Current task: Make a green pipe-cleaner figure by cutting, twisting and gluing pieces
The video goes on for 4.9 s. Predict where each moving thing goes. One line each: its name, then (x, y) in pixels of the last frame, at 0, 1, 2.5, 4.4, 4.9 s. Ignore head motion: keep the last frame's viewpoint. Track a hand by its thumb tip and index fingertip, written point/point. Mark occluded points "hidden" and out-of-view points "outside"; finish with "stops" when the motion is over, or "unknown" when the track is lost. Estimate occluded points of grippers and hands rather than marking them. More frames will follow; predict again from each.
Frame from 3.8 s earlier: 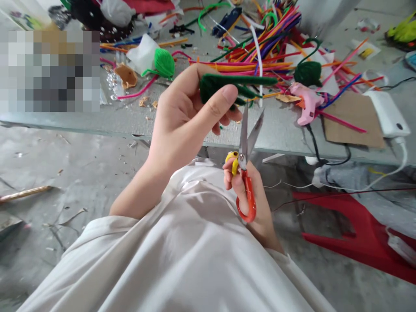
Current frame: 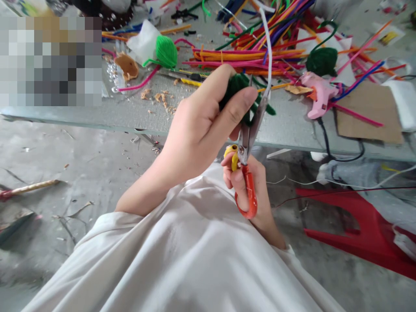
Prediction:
scissors with red and yellow handles: (243, 156) (242, 157) (273, 93) hidden hidden
dark green pipe-cleaner bunch: (240, 90) (240, 92) (221, 65) (262, 93) (255, 93)
left hand: (257, 94)/(235, 118) (249, 86)/(235, 119) (221, 76)/(221, 84) (290, 93)/(263, 118) (286, 99)/(252, 122)
right hand: (226, 169)/(224, 168) (231, 170)/(222, 170) (270, 86)/(266, 88) unknown

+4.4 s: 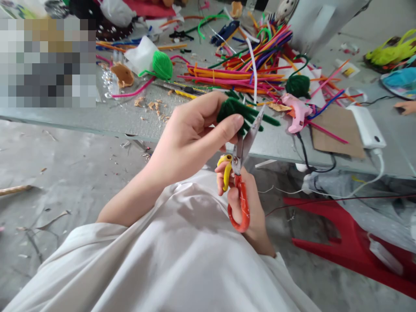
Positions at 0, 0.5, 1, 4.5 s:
scissors with red and yellow handles: hidden hidden (233, 165) (245, 157)
dark green pipe-cleaner bunch: (239, 112) (234, 112) (232, 113) (221, 118)
left hand: (260, 114)/(242, 132) (257, 119)/(233, 135) (252, 123)/(231, 137) (239, 125)/(224, 137)

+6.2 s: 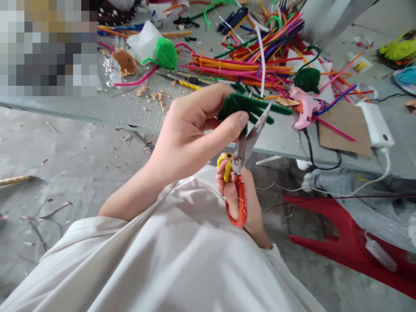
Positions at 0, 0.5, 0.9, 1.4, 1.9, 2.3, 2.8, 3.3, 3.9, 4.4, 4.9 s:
scissors with red and yellow handles: hidden (235, 163) (235, 162) (234, 161) (232, 159) (232, 157) (230, 153) (238, 155) (349, 119) (365, 73) (241, 152)
dark green pipe-cleaner bunch: (242, 107) (241, 106) (241, 105) (240, 105) (237, 105) (236, 104) (235, 104) (233, 93) (242, 116) (233, 107) (231, 105)
left hand: (251, 121)/(240, 135) (248, 120)/(235, 133) (248, 120)/(239, 133) (247, 117)/(236, 133) (258, 114)/(233, 130) (248, 115)/(233, 129) (250, 109)/(234, 127) (241, 99)/(232, 117) (248, 132)/(229, 137) (246, 125)/(231, 124) (248, 116)/(226, 126)

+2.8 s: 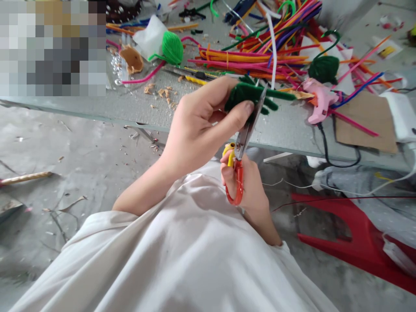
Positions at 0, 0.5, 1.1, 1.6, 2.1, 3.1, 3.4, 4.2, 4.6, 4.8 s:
scissors with red and yellow handles: (239, 149) (248, 151) hidden hidden (257, 148) (246, 143) (244, 142) (241, 143) stops
dark green pipe-cleaner bunch: (248, 95) (246, 84) (255, 109) (245, 100) (243, 97) (240, 98) (238, 98) (235, 98) stops
left hand: (265, 101)/(246, 121) (255, 90)/(244, 111) (262, 126)/(240, 132) (259, 118)/(241, 118) (262, 109)/(237, 120) (260, 112)/(237, 122) (259, 113)/(234, 126) (244, 115)/(234, 128) (241, 114)/(233, 128) (241, 115)/(236, 126)
right hand: (218, 165)/(223, 164) (228, 158)/(228, 161) (262, 119)/(298, 110) (288, 93)/(301, 96) (236, 166)/(229, 169) (219, 162)/(229, 165) (220, 159)/(228, 165) (219, 162)/(219, 163) (221, 159)/(217, 161) (222, 158)/(220, 161)

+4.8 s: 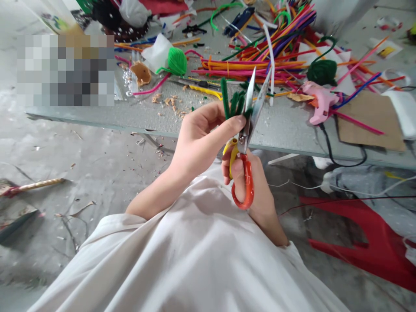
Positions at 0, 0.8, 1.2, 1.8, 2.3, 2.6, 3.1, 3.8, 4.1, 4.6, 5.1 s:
scissors with red and yellow handles: (242, 142) (241, 142) (240, 143) (240, 143) (238, 142) (237, 141) (281, 110) (292, 106) stops
dark green pipe-cleaner bunch: (235, 105) (234, 105) (231, 105) (232, 105) (230, 104) (229, 104) (223, 71) (234, 56) (234, 54) (234, 62) (236, 69)
left hand: (242, 118)/(238, 129) (242, 118)/(237, 129) (238, 119)/(235, 129) (241, 116)/(235, 129) (238, 116)/(234, 126) (236, 115)/(234, 123) (228, 78)/(223, 81) (232, 68)/(227, 80) (230, 66)/(229, 77) (228, 73)/(226, 82) (229, 76)/(225, 82)
right hand: (226, 158)/(224, 163) (223, 162)/(227, 165) (225, 160)/(219, 162) (222, 161)/(224, 165) (224, 159)/(215, 160) (218, 162)/(221, 166) (272, 110)/(282, 104) (225, 62)/(229, 56) (226, 56)/(230, 58) (223, 60)/(232, 67) (257, 27)/(255, 40)

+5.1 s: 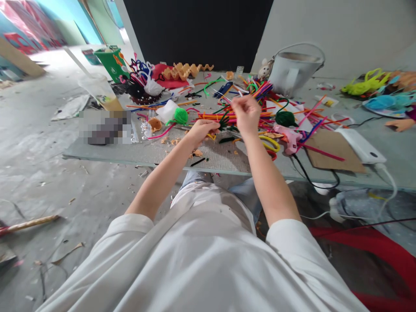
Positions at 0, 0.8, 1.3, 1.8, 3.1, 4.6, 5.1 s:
dark green pipe-cleaner bunch: (224, 120) (225, 116) (223, 117) (221, 114) (220, 119) (218, 109) (219, 111)
left hand: (220, 124)/(217, 128) (222, 121)/(221, 125) (220, 122)/(219, 125) (217, 120)/(217, 126) (216, 118)/(215, 124) (213, 113)/(212, 117) (216, 118)/(214, 122)
right hand: (234, 99)/(235, 104) (216, 119)/(222, 120) (218, 121)/(220, 119) (215, 119)/(222, 121) (217, 116)/(218, 116) (215, 111)/(218, 112) (214, 113)/(218, 115)

